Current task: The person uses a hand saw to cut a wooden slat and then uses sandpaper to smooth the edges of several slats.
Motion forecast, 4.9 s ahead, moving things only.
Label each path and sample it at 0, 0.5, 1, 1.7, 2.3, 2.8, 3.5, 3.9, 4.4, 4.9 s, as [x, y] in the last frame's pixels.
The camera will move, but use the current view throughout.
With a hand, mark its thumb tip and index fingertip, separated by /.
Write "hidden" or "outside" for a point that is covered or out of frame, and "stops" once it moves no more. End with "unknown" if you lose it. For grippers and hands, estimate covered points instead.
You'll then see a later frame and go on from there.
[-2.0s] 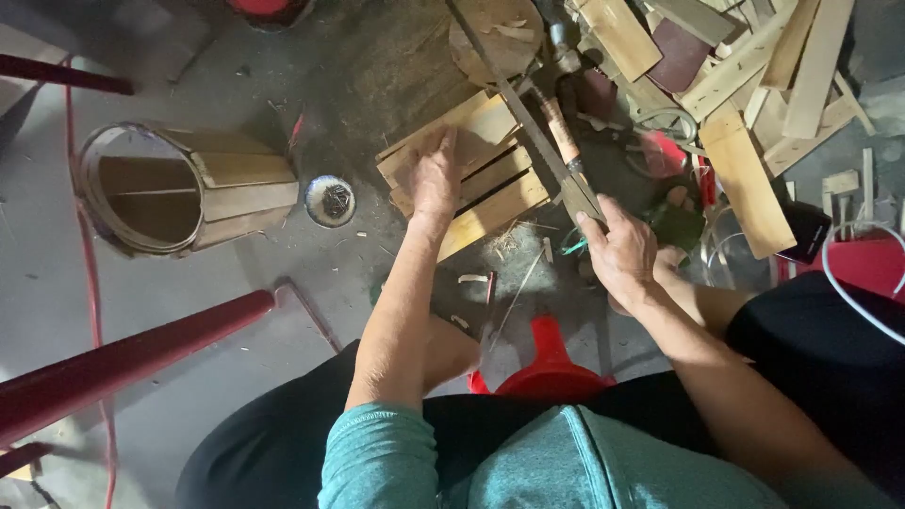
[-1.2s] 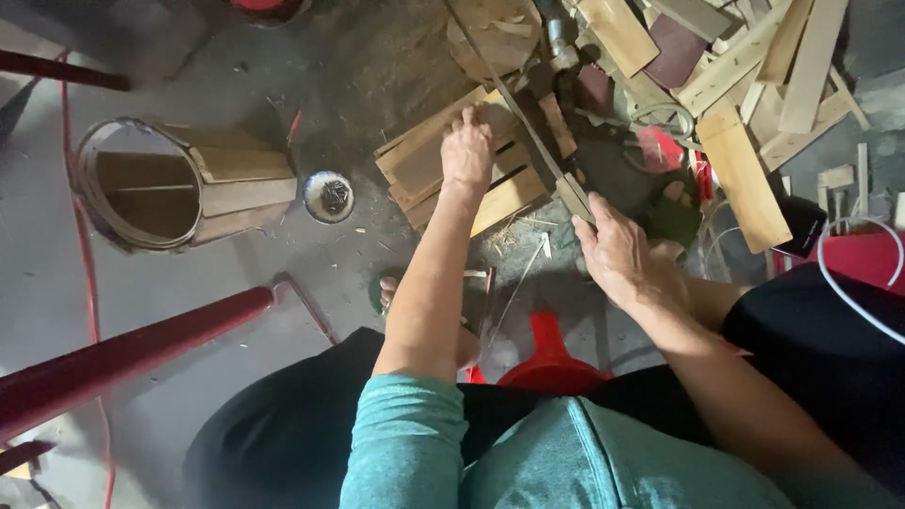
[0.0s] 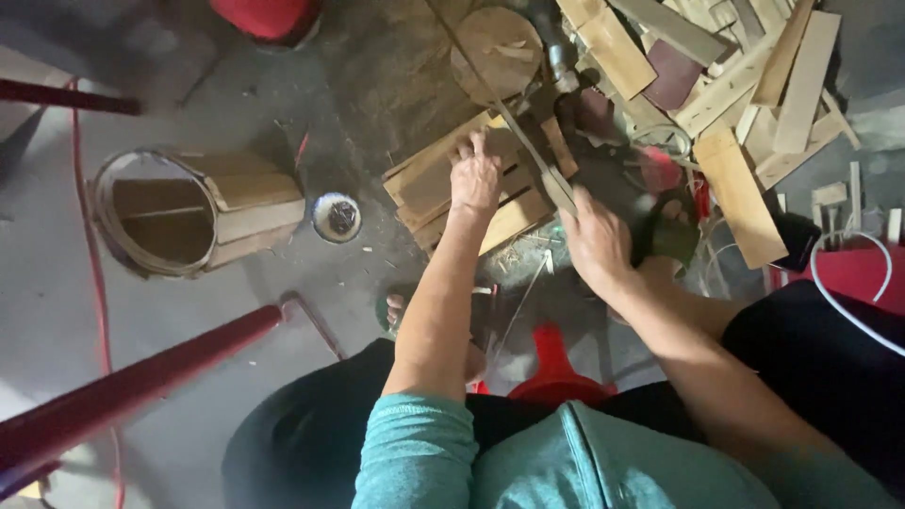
hand saw with wooden handle: [512, 123] [537, 162] [512, 123] [517, 128] [529, 150] [523, 137] [541, 151] [535, 151] [562, 162] [566, 144]
left hand: [496, 166]/[487, 158] [497, 167]/[484, 148] [493, 169]/[486, 158] [497, 167]/[485, 141] [496, 171]/[483, 144] [497, 166]/[484, 136] [505, 162]/[483, 136] [498, 164]/[485, 158] [492, 162]/[484, 146] [480, 166]/[482, 134]
right hand: [561, 210]/[573, 189] [588, 260]/[603, 238] [565, 217]/[578, 197] [574, 224]/[582, 208] [586, 252]/[596, 233] [575, 234]/[588, 216] [591, 249]/[606, 233] [596, 251]/[611, 235] [604, 255]/[615, 250] [610, 238]/[631, 209]

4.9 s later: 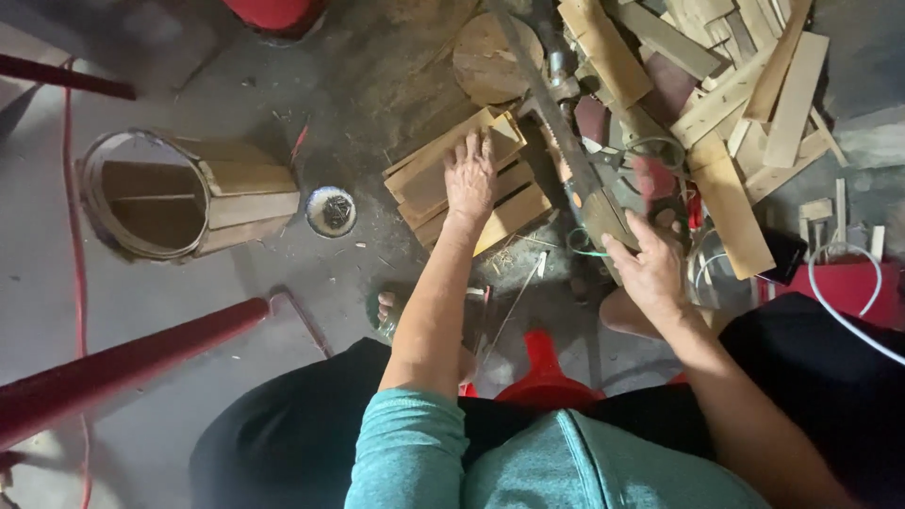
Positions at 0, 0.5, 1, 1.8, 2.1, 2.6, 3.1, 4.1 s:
hand saw with wooden handle: [568, 144] [554, 152] [541, 150] [548, 164] [545, 161] [540, 156] [520, 126] [516, 119]
left hand: [482, 164]/[485, 133] [483, 170]/[486, 129] [498, 153]/[482, 140] [507, 152]/[479, 135] [509, 154]/[482, 140] [509, 156]/[482, 141] [508, 159]/[481, 145] [505, 161]/[480, 151]
right hand: [608, 239]/[629, 212] [588, 243]/[599, 208] [589, 251]/[589, 220] [600, 262]/[596, 228] [596, 260]/[595, 231] [597, 259]/[594, 231] [569, 222]/[564, 191] [565, 224]/[561, 190]

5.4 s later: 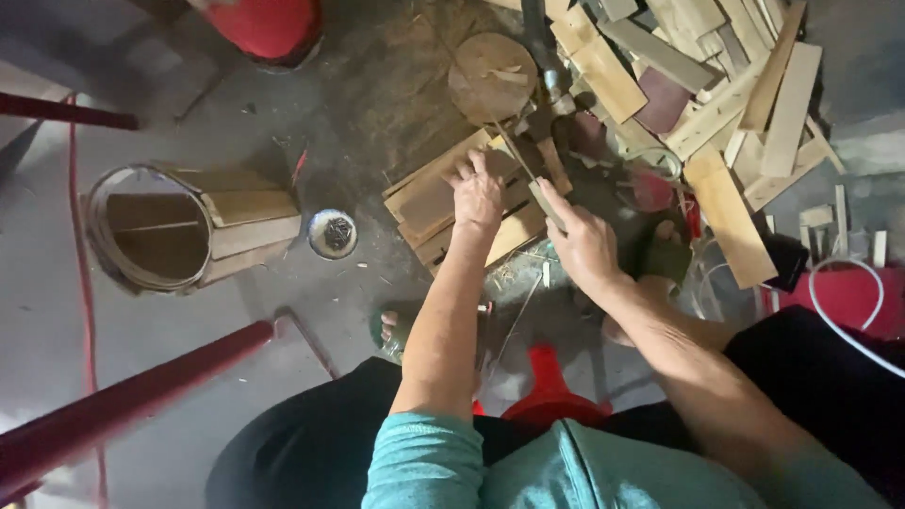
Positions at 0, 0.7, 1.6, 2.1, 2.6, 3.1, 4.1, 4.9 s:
hand saw with wooden handle: [495, 123] [495, 125] [555, 148] [526, 164] [528, 173] [531, 177] [546, 196] [497, 127]
left hand: [502, 182]/[476, 164] [499, 184]/[478, 171] [480, 181]/[472, 144] [476, 175]/[479, 172] [480, 174]/[479, 175] [484, 173]/[482, 171] [494, 174]/[482, 171] [496, 173]/[477, 163]
right hand: [548, 222]/[539, 185] [550, 224]/[538, 189] [590, 241]/[598, 195] [583, 266]/[583, 229] [584, 266]/[582, 230] [590, 276]/[583, 245] [601, 293]/[596, 255] [551, 220]/[541, 182]

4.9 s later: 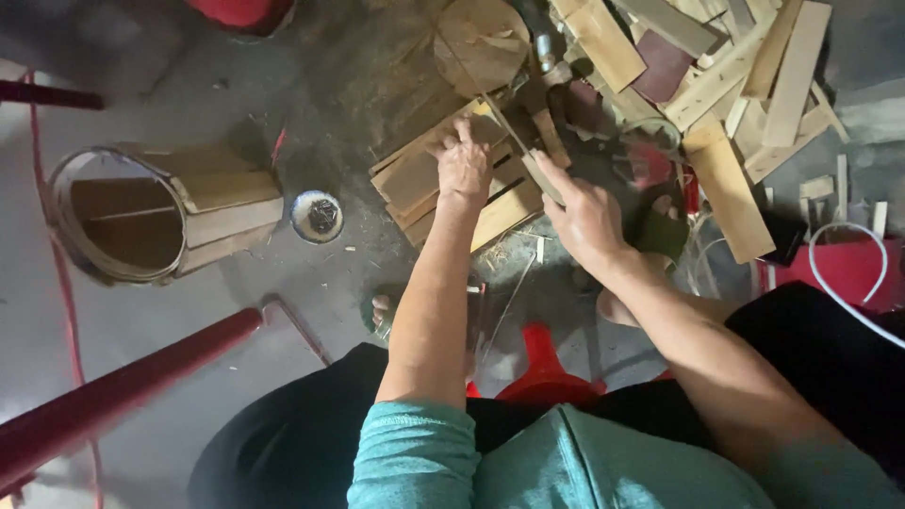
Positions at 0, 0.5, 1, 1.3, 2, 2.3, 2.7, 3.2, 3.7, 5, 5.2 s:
hand saw with wooden handle: [485, 99] [483, 101] [504, 122] [510, 121] [532, 163] [533, 163] [520, 139] [514, 141] [518, 144] [531, 168] [499, 119]
left hand: [486, 150]/[466, 139] [485, 150]/[464, 144] [489, 149]/[467, 140] [480, 149]/[464, 145] [474, 152]/[460, 147] [479, 154]/[465, 146] [469, 164]/[463, 120] [491, 160]/[476, 125] [495, 152]/[488, 133] [474, 144]/[472, 125] [475, 140]/[471, 125]
right hand: [543, 199]/[533, 158] [539, 203]/[529, 165] [560, 220]/[554, 182] [561, 217]/[558, 172] [590, 257]/[582, 223] [588, 259]/[583, 222] [569, 229]/[567, 187] [566, 234]/[563, 199] [568, 239]/[566, 203] [583, 268]/[582, 231] [549, 212]/[546, 176]

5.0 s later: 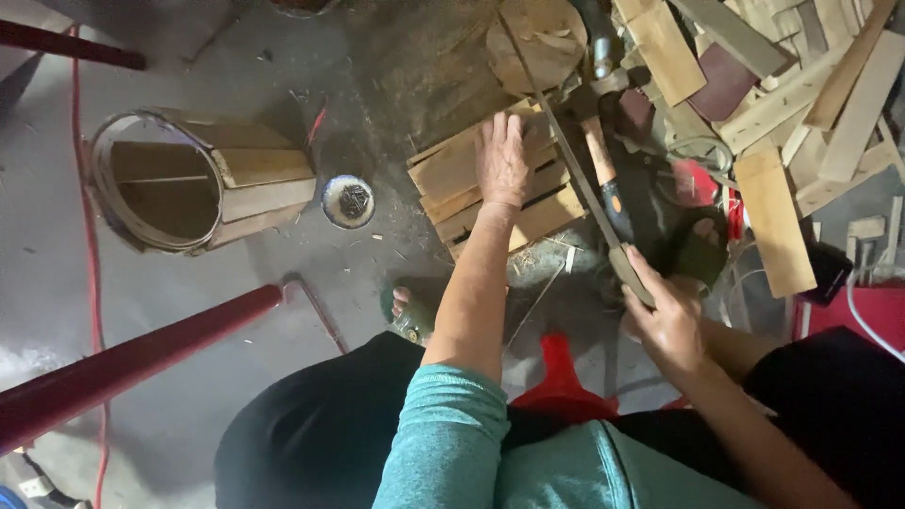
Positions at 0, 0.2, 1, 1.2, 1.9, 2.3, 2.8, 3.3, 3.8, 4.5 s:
hand saw with wooden handle: [577, 175] [548, 120] [572, 151] [566, 143] [570, 142] [566, 145] [573, 169] [559, 147] [572, 164] [584, 189]
left hand: [516, 143]/[517, 123] [518, 139]/[516, 122] [520, 143]/[522, 118] [524, 136]/[518, 119] [545, 153]/[525, 125] [542, 142]/[527, 117] [538, 129]/[517, 125] [531, 127]/[518, 124] [517, 134]/[515, 125] [521, 134]/[523, 129]
right hand: [619, 284]/[624, 246] [589, 222]/[592, 185] [614, 259]/[618, 220] [608, 241]/[615, 198] [612, 240]/[618, 193] [606, 242]/[615, 198] [615, 271]/[620, 233] [610, 259]/[614, 220] [620, 279]/[624, 237] [622, 297]/[627, 252]

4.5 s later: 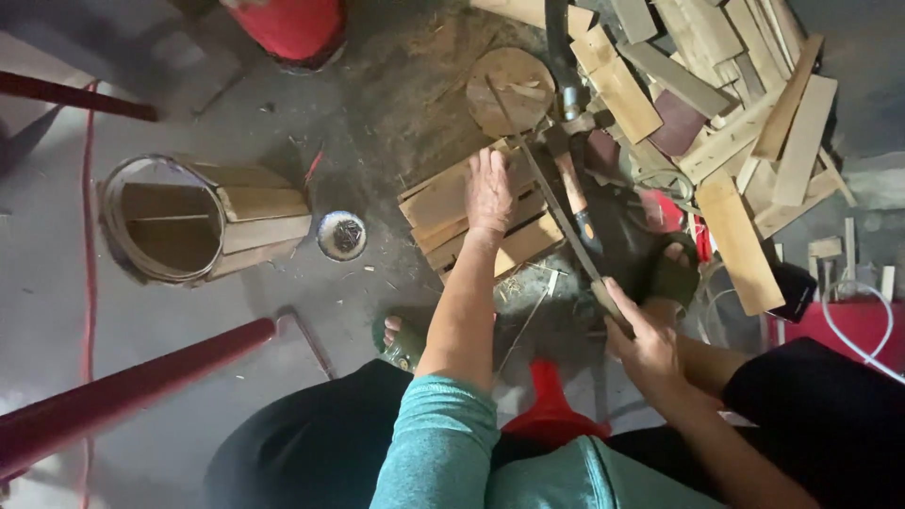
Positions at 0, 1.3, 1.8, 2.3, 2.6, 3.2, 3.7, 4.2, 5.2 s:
hand saw with wooden handle: [563, 221] [672, 124] [664, 126] stops
short pale wooden slat: [470, 195] [477, 191] [490, 223] [494, 247] [493, 275] [499, 277] [501, 272] [511, 262] [504, 259]
folded dark red sandpaper: [601, 148] [601, 148] [598, 154] [600, 149] [609, 146] [518, 240] [520, 236] [482, 289] [559, 228]
left hand: [501, 170]/[503, 166] [488, 205]/[475, 169] [476, 233]/[477, 213] [495, 286]/[488, 272] [495, 326]/[490, 296] [474, 288]/[478, 297] [462, 284]/[475, 291] [460, 282]/[470, 286] [455, 275]/[463, 289]
right hand: [600, 316]/[602, 274] [683, 201]/[700, 157] [592, 181]/[608, 139] [590, 163]/[610, 140] [606, 155]/[620, 140] [519, 252]/[520, 225] [523, 243]/[527, 235] [479, 274]/[486, 272] [571, 217]/[571, 212]

